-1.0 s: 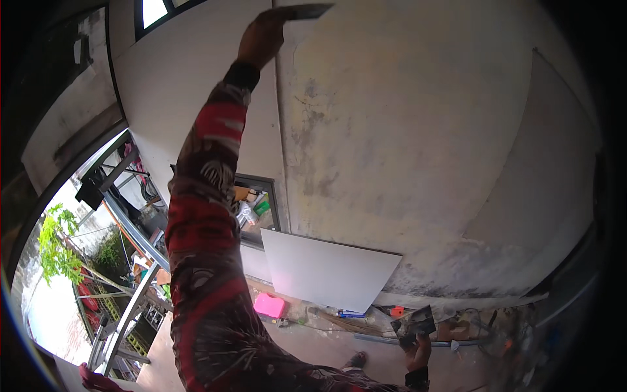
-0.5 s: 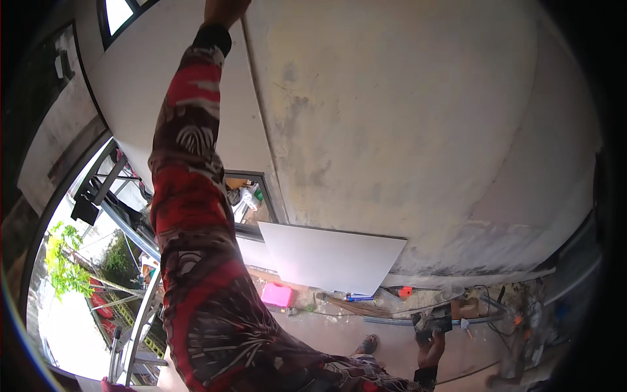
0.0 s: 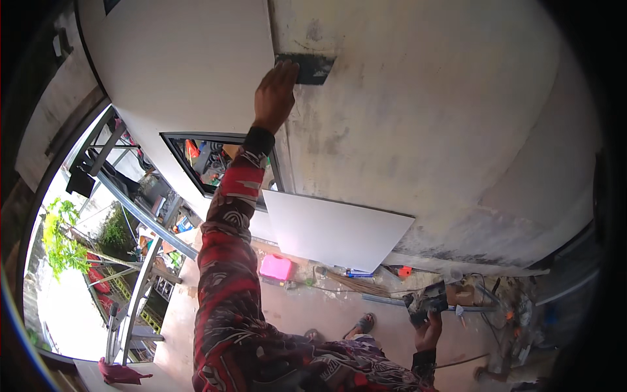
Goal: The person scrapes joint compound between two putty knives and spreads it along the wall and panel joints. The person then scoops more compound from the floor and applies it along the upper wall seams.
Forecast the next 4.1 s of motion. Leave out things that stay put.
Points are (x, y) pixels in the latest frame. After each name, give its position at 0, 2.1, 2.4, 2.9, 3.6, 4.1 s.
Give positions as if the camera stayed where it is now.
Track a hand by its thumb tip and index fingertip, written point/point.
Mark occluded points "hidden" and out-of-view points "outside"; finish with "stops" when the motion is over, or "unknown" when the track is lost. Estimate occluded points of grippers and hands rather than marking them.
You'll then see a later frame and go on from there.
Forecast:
dark rectangular putty knife: (306, 69) (384, 284) (424, 308) (470, 326) (497, 332) (518, 333)
dark rectangular putty knife: (425, 302) (417, 326) (446, 343) (483, 356) (513, 362) (513, 361)
left hand: (287, 83)/(296, 67) (370, 297)/(373, 298) (410, 321)/(413, 319) (457, 336)/(459, 332) (490, 335)/(492, 334) (510, 338)/(505, 337)
right hand: (433, 311)/(434, 301) (422, 340)/(421, 328) (449, 356)/(448, 344) (482, 367)/(483, 358) (507, 373)/(511, 366) (508, 371)/(511, 366)

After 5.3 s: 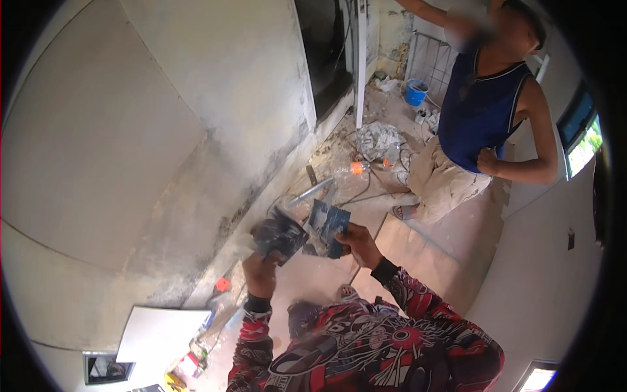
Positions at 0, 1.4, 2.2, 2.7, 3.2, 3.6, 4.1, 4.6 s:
dark rectangular putty knife: (279, 236) (293, 241) (291, 251) (297, 239) (269, 282) (257, 290) (268, 289) (237, 350)
dark rectangular putty knife: (326, 228) (330, 221) (319, 231) (322, 228) (328, 229) (331, 230) (330, 249) (315, 285)
left hand: (276, 251)/(277, 250) (291, 257)/(290, 246) (289, 265)/(289, 254) (293, 263)/(292, 247) (266, 288)/(264, 282) (255, 297)/(255, 291) (263, 293)/(262, 287) (251, 339)/(247, 339)
right hand: (339, 234)/(331, 228) (350, 223)/(337, 217) (337, 244)/(329, 232) (339, 234)/(329, 229) (348, 229)/(334, 223) (349, 236)/(338, 227) (343, 258)/(334, 248) (326, 296)/(321, 288)

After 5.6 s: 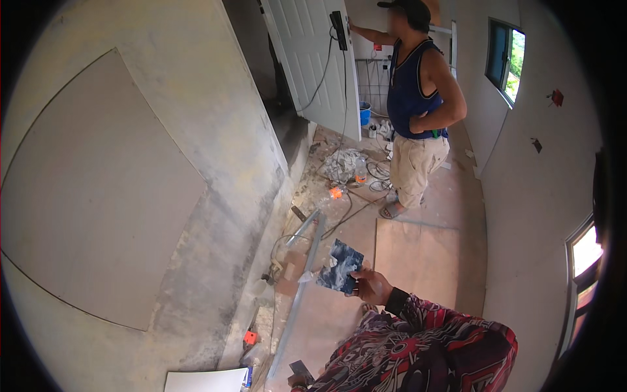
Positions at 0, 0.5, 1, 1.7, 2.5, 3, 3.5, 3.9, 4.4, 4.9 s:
dark rectangular putty knife: (302, 372) (307, 362) (312, 367) (295, 357) (251, 288) (204, 241) (43, 95) (43, 93) (46, 103) (53, 89)
dark rectangular putty knife: (340, 267) (339, 270) (336, 267) (315, 273) (264, 250) (231, 198) stops
left hand: (307, 367)/(303, 371) (307, 358)/(306, 360) (313, 364)/(311, 366) (296, 357)/(289, 356) (252, 301)/(250, 282) (200, 259)/(193, 252) (36, 109)/(44, 89) (40, 103)/(49, 82) (38, 116)/(47, 97) (46, 99)/(56, 81)
right hand: (354, 273)/(346, 269) (354, 273)/(345, 267) (352, 269)/(343, 263) (334, 274)/(322, 269) (273, 260)/(266, 258) (236, 206)/(231, 205) (239, 194)/(234, 191) stops

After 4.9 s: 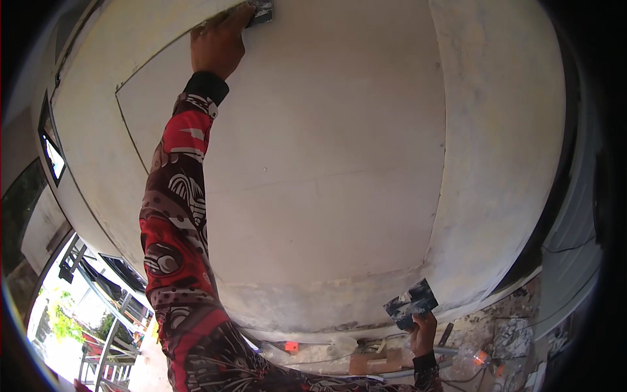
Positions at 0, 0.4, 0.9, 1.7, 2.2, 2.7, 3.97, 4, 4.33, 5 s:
dark rectangular putty knife: (249, 14) (323, 100) (383, 294) (254, 69) (244, 22) (242, 5) (248, 38) (248, 35) (268, 9) (355, 227)
dark rectangular putty knife: (410, 304) (410, 301) (421, 299) (433, 295) (422, 297) stops
left hand: (235, 24)/(254, 5) (293, 113)/(330, 93) (361, 295)/(391, 291) (235, 100)/(240, 78) (233, 34)/(255, 12) (223, 26)/(236, 2) (231, 51)/(251, 28) (226, 48)/(245, 25) (252, 31)/(262, 8) (335, 241)/(339, 216)
right hand: (415, 316)/(417, 307) (416, 315)/(419, 300) (421, 312)/(419, 301) (435, 305)/(439, 294) (425, 309)/(429, 300) (426, 309)/(429, 302) (424, 310)/(428, 304) (425, 309)/(428, 303) (423, 307)/(426, 303) (421, 306)/(418, 304)

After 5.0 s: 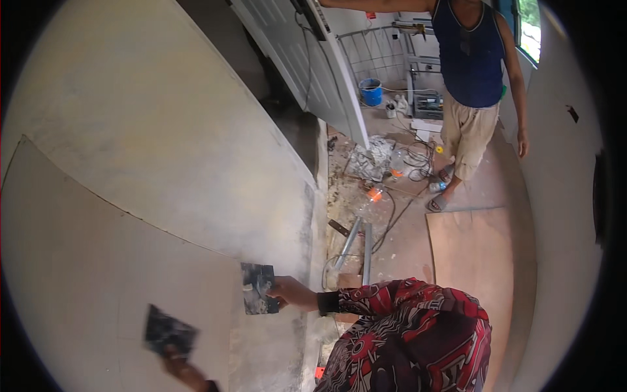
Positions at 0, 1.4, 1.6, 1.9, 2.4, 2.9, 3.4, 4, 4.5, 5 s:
dark rectangular putty knife: (169, 332) (271, 290) (275, 304) (273, 310) (265, 329) (253, 312) (246, 315) hidden hidden hidden
dark rectangular putty knife: (260, 288) (294, 239) (291, 246) (284, 179) (215, 200) (257, 270) (251, 298) (279, 265) (269, 263) (270, 262)
left hand: (176, 358)/(159, 341) (271, 296)/(265, 286) (275, 309)/(270, 299) (273, 318)/(267, 309) (267, 334)/(261, 326) (254, 324)/(247, 315) (245, 325)/(241, 317) unknown
right hand: (270, 290)/(268, 291) (302, 243)/(298, 245) (300, 250)/(295, 251) (295, 190)/(289, 187) (227, 200)/(228, 203) (273, 277)/(270, 277) (262, 303)/(270, 300) (287, 263)/(293, 261) (277, 260)/(286, 260) (281, 261)/(284, 260)

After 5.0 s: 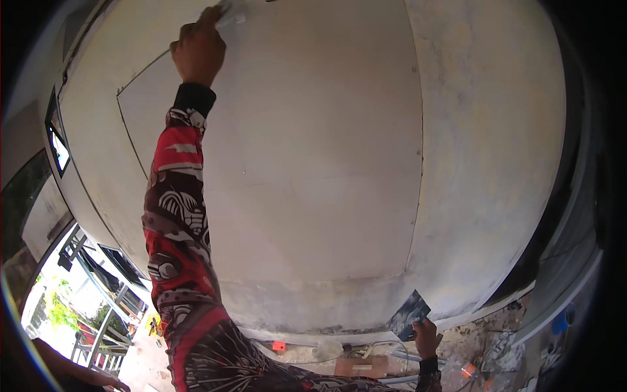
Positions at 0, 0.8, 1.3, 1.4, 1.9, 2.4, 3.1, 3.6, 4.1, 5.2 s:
dark rectangular putty knife: (227, 12) (222, 25) (243, 23) (208, 24) (310, 18) (345, 190) (364, 365) (490, 382) (513, 381) (533, 380)
dark rectangular putty knife: (409, 316) (408, 318) (400, 320) (400, 321) (402, 325) (406, 270) outside hidden hidden hidden
left hand: (214, 27)/(222, 7) (217, 39)/(231, 20) (226, 43)/(236, 27) (209, 39)/(213, 23) (293, 32)/(301, 19) (307, 204)/(320, 181) (364, 362)/(368, 361) (485, 381)/(489, 379) (511, 384)/(514, 378) unknown
right hand: (412, 326)/(412, 327) (414, 325)/(415, 330) (407, 327)/(407, 331) (406, 328)/(405, 332) (408, 331)/(407, 335) (415, 294)/(410, 280) outside unknown

